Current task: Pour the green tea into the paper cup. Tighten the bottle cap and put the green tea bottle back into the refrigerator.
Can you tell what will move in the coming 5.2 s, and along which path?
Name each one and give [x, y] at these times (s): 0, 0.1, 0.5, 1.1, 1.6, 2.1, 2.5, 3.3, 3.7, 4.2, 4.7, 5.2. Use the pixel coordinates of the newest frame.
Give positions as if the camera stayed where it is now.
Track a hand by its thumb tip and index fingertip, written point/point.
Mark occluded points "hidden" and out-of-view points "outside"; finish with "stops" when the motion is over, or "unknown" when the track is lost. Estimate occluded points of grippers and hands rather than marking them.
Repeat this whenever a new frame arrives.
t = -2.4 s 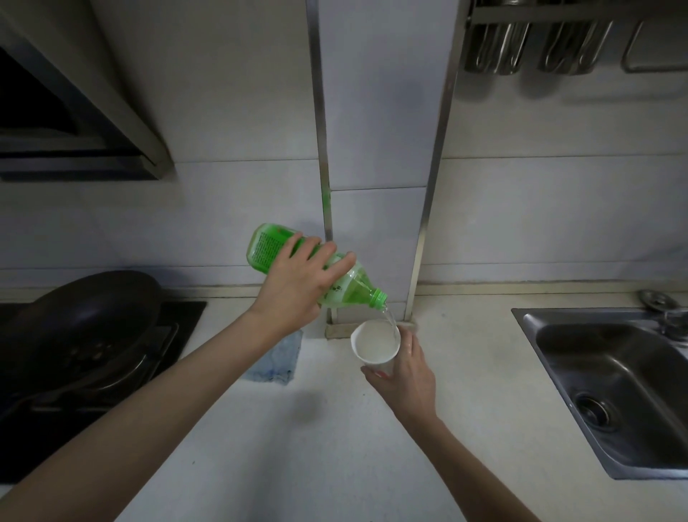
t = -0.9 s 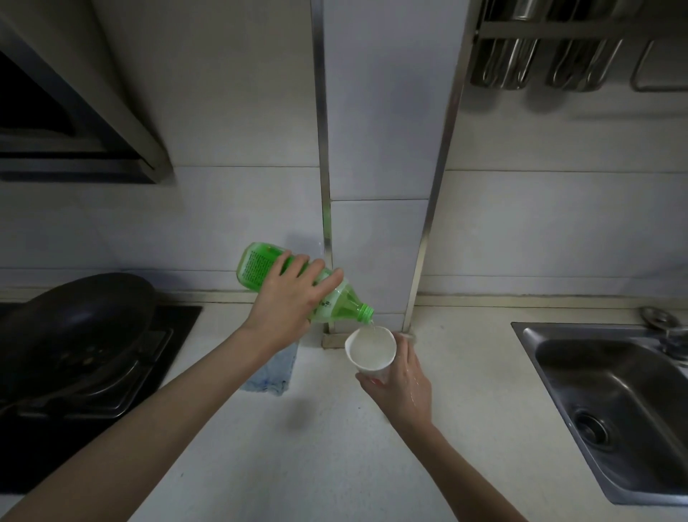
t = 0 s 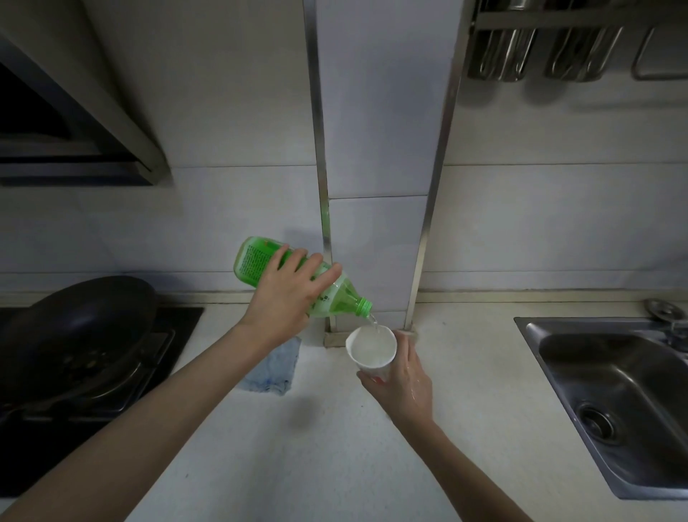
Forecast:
green tea bottle: [300, 279] [299, 278] [297, 280] [310, 327] [311, 357] [305, 373] [314, 374] stops
green bottle cap: hidden hidden hidden hidden hidden [401, 411] [401, 411] [401, 411] [398, 418] [396, 344] [307, 334] [305, 340]
red and white paper cup: [372, 353] [371, 352] [368, 351] [365, 360] [364, 377] [348, 390] [352, 383] [345, 386] stops
left hand: [293, 308]/[327, 271] [292, 306]/[326, 270] [293, 304]/[324, 267] [327, 345]/[328, 300] [333, 368]/[302, 328] [321, 390]/[296, 351] [330, 389]/[306, 353] stops
right hand: [356, 379]/[386, 336] [357, 378]/[386, 336] [353, 377]/[382, 336] [348, 383]/[378, 342] [351, 390]/[378, 355] [340, 406]/[362, 368] [345, 401]/[370, 363] [400, 407]/[404, 398] [392, 420]/[400, 401] [397, 352]/[401, 332] [322, 340]/[312, 328] [309, 342]/[306, 335]

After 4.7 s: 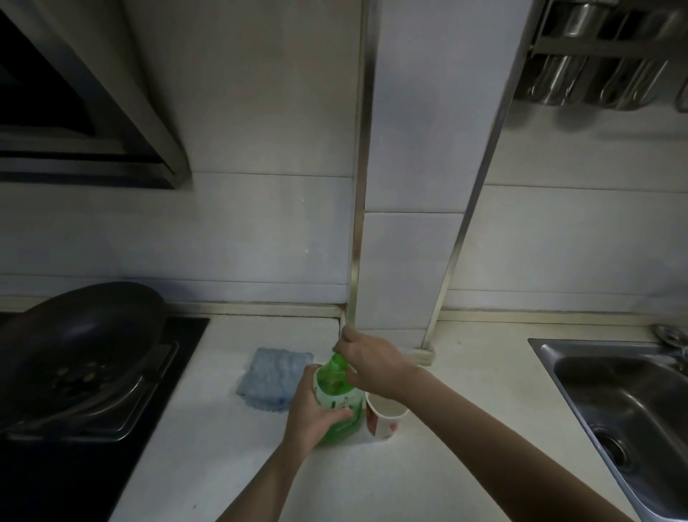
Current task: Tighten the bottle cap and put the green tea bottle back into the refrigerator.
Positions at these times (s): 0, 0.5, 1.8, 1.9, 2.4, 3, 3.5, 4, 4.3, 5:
green tea bottle: [339, 398] [338, 399] [339, 398] [340, 399] [339, 400] [340, 400] [336, 401] [338, 401] [338, 400] [313, 353]
green bottle cap: [340, 353] [338, 359] [338, 358] [336, 359] [336, 361] [338, 360] [337, 360] [335, 359] [338, 360] [305, 299]
left hand: [354, 416]/[331, 373] [353, 417]/[331, 374] [353, 416]/[329, 375] [355, 415]/[329, 373] [354, 416]/[331, 373] [356, 414]/[331, 371] [353, 416]/[326, 375] [355, 414]/[323, 369] [358, 402]/[325, 355] [330, 357]/[292, 311]
right hand: [353, 359]/[341, 346] [339, 361]/[335, 353] [332, 363]/[339, 344] [331, 366]/[334, 345] [327, 367]/[335, 344] [322, 363]/[341, 350] [346, 356]/[334, 346] [318, 357]/[349, 363] [346, 335]/[345, 315] [351, 358]/[345, 362]

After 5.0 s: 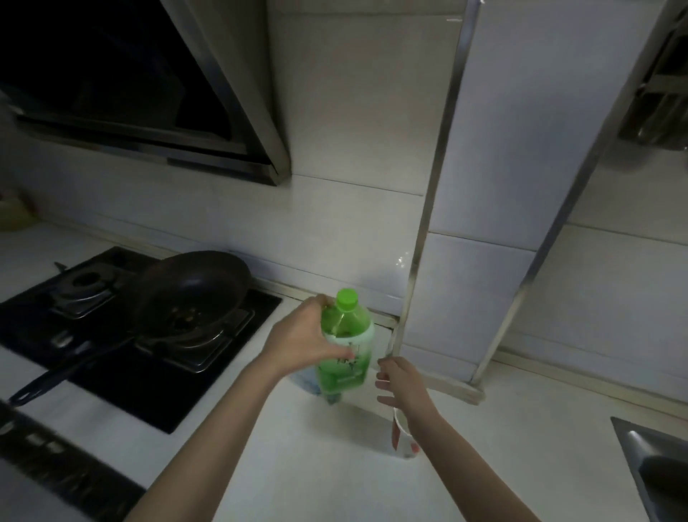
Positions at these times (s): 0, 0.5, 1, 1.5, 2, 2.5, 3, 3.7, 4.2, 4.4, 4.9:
green tea bottle: [345, 347] [232, 330] outside outside outside outside outside outside outside outside outside
green bottle cap: [347, 297] [221, 262] outside outside outside outside outside outside outside outside outside
left hand: [357, 354]/[337, 306] [242, 332]/[219, 286] outside outside outside outside outside outside outside outside outside
right hand: [382, 364]/[377, 366] [278, 349]/[271, 356] [82, 357]/[65, 367] outside outside outside outside outside outside outside outside

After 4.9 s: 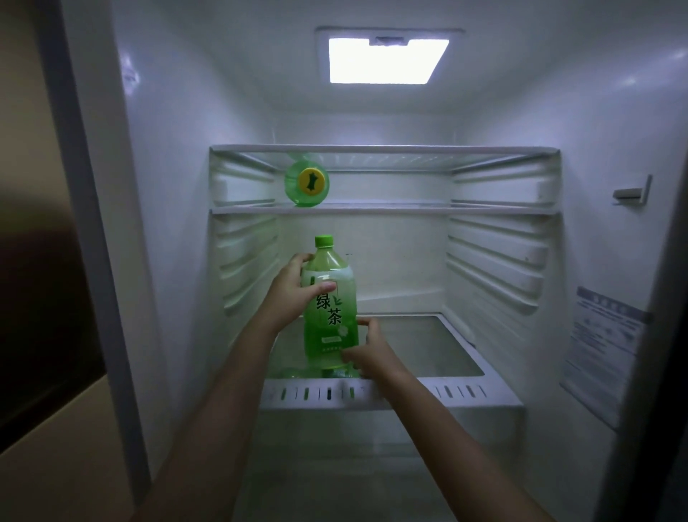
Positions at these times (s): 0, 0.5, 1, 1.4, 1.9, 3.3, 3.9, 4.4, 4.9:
left hand: [333, 285]/[317, 257] [328, 288]/[310, 253] [331, 341]/[315, 303] [329, 397]/[307, 348] outside unknown
right hand: [347, 359]/[354, 324] [340, 350]/[356, 325] [377, 365]/[387, 311] [377, 406]/[387, 349] outside unknown

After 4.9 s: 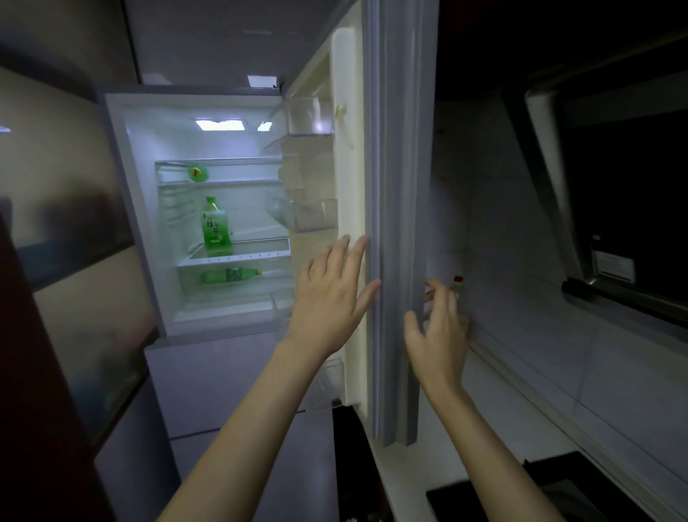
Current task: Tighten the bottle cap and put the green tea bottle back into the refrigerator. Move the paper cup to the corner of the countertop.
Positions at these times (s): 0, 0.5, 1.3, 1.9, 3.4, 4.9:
upper refrigerator door: [355, 221] [213, 213] [181, 207] [212, 197] [185, 201] hidden
left hand: [376, 278]/[358, 235] [241, 257]/[203, 215] [89, 245]/[69, 206] [115, 230]/[92, 201] [176, 306]/[170, 282] unknown
right hand: [411, 311]/[426, 279] [257, 291]/[255, 269] [157, 295]/[153, 259] [157, 266]/[148, 233] [220, 324]/[224, 285] unknown

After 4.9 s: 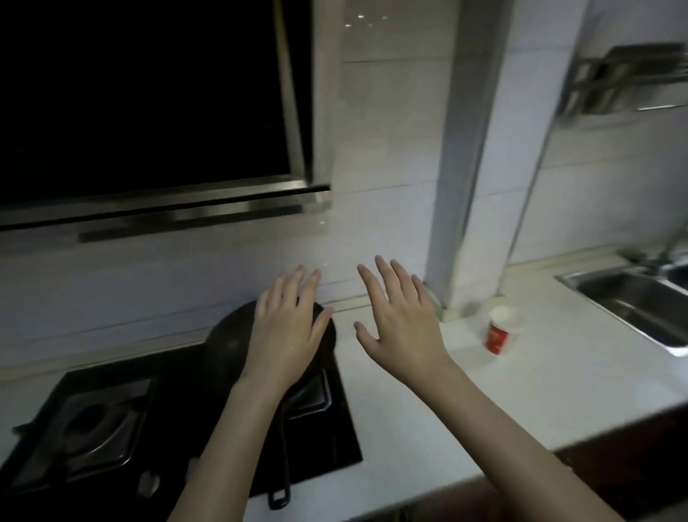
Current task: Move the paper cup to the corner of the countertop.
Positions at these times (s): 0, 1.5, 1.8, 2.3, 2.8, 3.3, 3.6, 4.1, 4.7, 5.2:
red and white paper cup: [502, 329] [502, 329] [502, 329] [502, 329] [508, 332] [511, 332] [515, 331] [511, 333] [536, 295] [553, 265]
left hand: [329, 305]/[314, 269] [545, 269]/[527, 246] [526, 261]/[510, 244] [542, 319]/[503, 288] [529, 331]/[504, 307] [538, 336]/[506, 302] [550, 333]/[510, 308] [536, 332]/[507, 312] [569, 292]/[541, 271] [583, 265]/[559, 242]
right hand: [356, 320]/[364, 264] [595, 274]/[604, 238] [560, 257]/[568, 225] [554, 299]/[550, 269] [559, 311]/[550, 283] [554, 328]/[542, 300] [533, 329]/[522, 308] [530, 325]/[523, 311] [556, 311]/[545, 309] [565, 290]/[556, 293]

